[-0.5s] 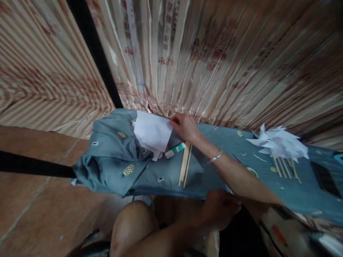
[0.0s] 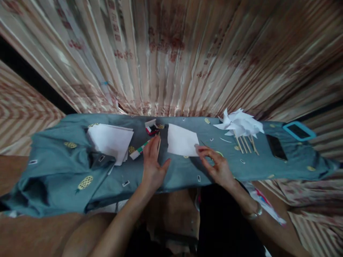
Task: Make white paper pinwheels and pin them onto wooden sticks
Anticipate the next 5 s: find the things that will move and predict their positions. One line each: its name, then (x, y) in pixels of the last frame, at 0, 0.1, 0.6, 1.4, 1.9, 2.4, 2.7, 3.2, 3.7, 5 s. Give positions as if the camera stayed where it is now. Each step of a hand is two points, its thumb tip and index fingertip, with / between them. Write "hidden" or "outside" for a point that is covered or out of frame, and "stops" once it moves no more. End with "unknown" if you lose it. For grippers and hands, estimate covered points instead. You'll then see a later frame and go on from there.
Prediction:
white square paper sheet: (182, 141) (182, 152) (191, 156) (192, 151) (188, 152) (188, 152) (188, 152) (190, 153) (191, 154) (183, 155)
left hand: (168, 158)/(165, 140) (166, 160)/(167, 141) (191, 172)/(192, 170) (186, 162)/(191, 152) (194, 178)/(192, 160) (194, 179)/(191, 160) (196, 180)/(191, 161) (195, 180)/(190, 161) (189, 181)/(186, 163) (187, 186)/(183, 167)
right hand: (201, 157)/(199, 157) (202, 164)/(200, 165) (199, 172)/(194, 167) (200, 155)/(201, 147) (201, 156)/(198, 151) (201, 156)/(198, 152) (194, 159)/(197, 151) (204, 160)/(205, 151) (213, 162)/(211, 153) (190, 162)/(190, 151)

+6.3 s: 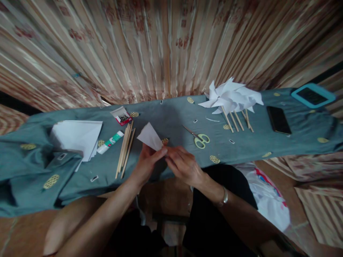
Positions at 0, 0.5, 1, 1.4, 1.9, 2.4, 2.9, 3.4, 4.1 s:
white square paper sheet: (151, 137) (152, 140) (157, 145) (150, 133) (146, 126) (133, 130) (137, 129) (144, 130) (148, 132)
scissors with light green handles: (197, 138) (197, 138) (197, 138) (197, 138) (197, 138) (196, 135) (190, 142) (181, 153) (181, 156)
left hand: (167, 148)/(160, 135) (168, 152)/(163, 140) (159, 149)/(162, 145) (132, 135)/(147, 137) (153, 137)/(149, 133) (154, 136)/(147, 129) (156, 134)/(150, 125) (160, 136)/(156, 129) (164, 139)/(160, 133)
right hand: (168, 159)/(161, 147) (168, 141)/(167, 128) (173, 128)/(174, 121) (176, 129)/(179, 122) (169, 132)/(172, 128) (198, 140)/(198, 134) (191, 147)/(191, 140) (182, 163)/(173, 152) (178, 165)/(173, 154)

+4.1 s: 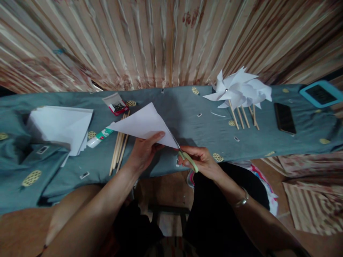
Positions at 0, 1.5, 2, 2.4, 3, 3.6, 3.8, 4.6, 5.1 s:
white square paper sheet: (147, 125) (152, 128) (155, 130) (156, 131) (156, 132) (156, 132) (155, 132) (157, 140) (159, 145)
scissors with light green handles: (183, 153) (184, 154) (185, 154) (185, 154) (185, 153) (189, 144) (200, 132) (211, 130) (213, 133)
left hand: (166, 134)/(160, 127) (170, 137)/(165, 134) (172, 140)/(168, 137) (174, 142)/(169, 139) (174, 142)/(170, 140) (174, 142)/(169, 138) (172, 141)/(167, 137) (172, 156)/(167, 152) (170, 153)/(168, 151)
right hand: (181, 165)/(174, 151) (178, 161)/(173, 153) (179, 160)/(173, 152) (179, 159)/(173, 150) (178, 159)/(173, 152) (184, 149)/(181, 142) (199, 139)/(203, 129) (214, 135)/(216, 130) (200, 130)/(196, 129)

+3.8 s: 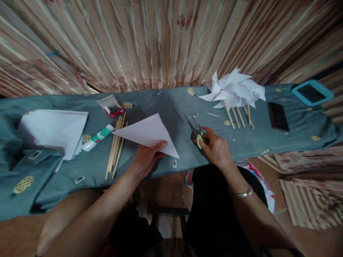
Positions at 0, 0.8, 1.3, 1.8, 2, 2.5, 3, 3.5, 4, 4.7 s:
white square paper sheet: (152, 133) (154, 141) (155, 146) (159, 147) (158, 146) (156, 146) (155, 148) (156, 147) (169, 135) (161, 146)
scissors with light green handles: (196, 132) (207, 129) (209, 132) stops
left hand: (168, 142)/(163, 138) (169, 157)/(163, 153) (167, 155)/(165, 152) (171, 155)/(169, 148) (170, 156)/(167, 147) (168, 153)/(165, 146) (163, 148)/(163, 144) (155, 138)/(162, 140) (160, 141)/(159, 135) (147, 156)/(150, 159)
right hand: (196, 139)/(199, 129) (211, 135)/(213, 130) (196, 131)/(193, 130) (178, 136)/(174, 138) (177, 135)/(172, 137) (174, 146)/(170, 137) (173, 148)/(169, 140) (173, 151)/(168, 141) (173, 138)/(172, 135) (175, 141)/(173, 125)

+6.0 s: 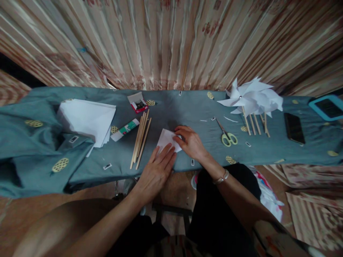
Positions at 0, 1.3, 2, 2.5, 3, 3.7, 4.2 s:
white square paper sheet: (168, 141) (166, 142) (170, 142) (169, 144) (169, 144) (170, 146) (175, 137)
left hand: (171, 167)/(177, 156) (172, 171)/(173, 153) (172, 170)/(173, 153) (153, 180)/(156, 165) (151, 183)/(153, 168) (152, 183)/(155, 169) (156, 143)/(157, 138)
right hand: (174, 136)/(172, 137) (171, 135)/(171, 132) (190, 139)/(197, 124) (192, 139)/(198, 125) (196, 139)/(197, 126) (181, 142)/(179, 137) (198, 143)/(196, 142)

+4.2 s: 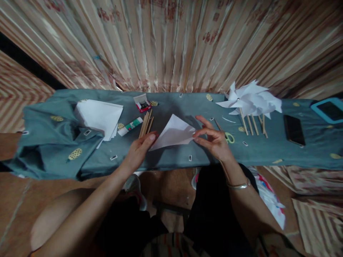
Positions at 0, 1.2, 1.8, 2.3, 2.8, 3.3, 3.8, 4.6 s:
white square paper sheet: (173, 133) (151, 96) (165, 101) (166, 102) (171, 107) (173, 108) stops
scissors with light green handles: (224, 133) (224, 133) (223, 135) (200, 136) (192, 143) stops
left hand: (157, 136)/(158, 134) (144, 105)/(141, 105) (157, 109)/(154, 108) (156, 108)/(154, 109) (161, 113)/(159, 113) (163, 114)/(161, 113) (163, 116)/(161, 116) (163, 116)/(160, 116)
right hand: (193, 137)/(193, 138) (195, 131)/(191, 129) (224, 141)/(227, 139) (204, 141)/(195, 135) (196, 154)/(184, 144) (196, 154)/(184, 144) (196, 155)/(184, 144) (195, 159)/(185, 145)

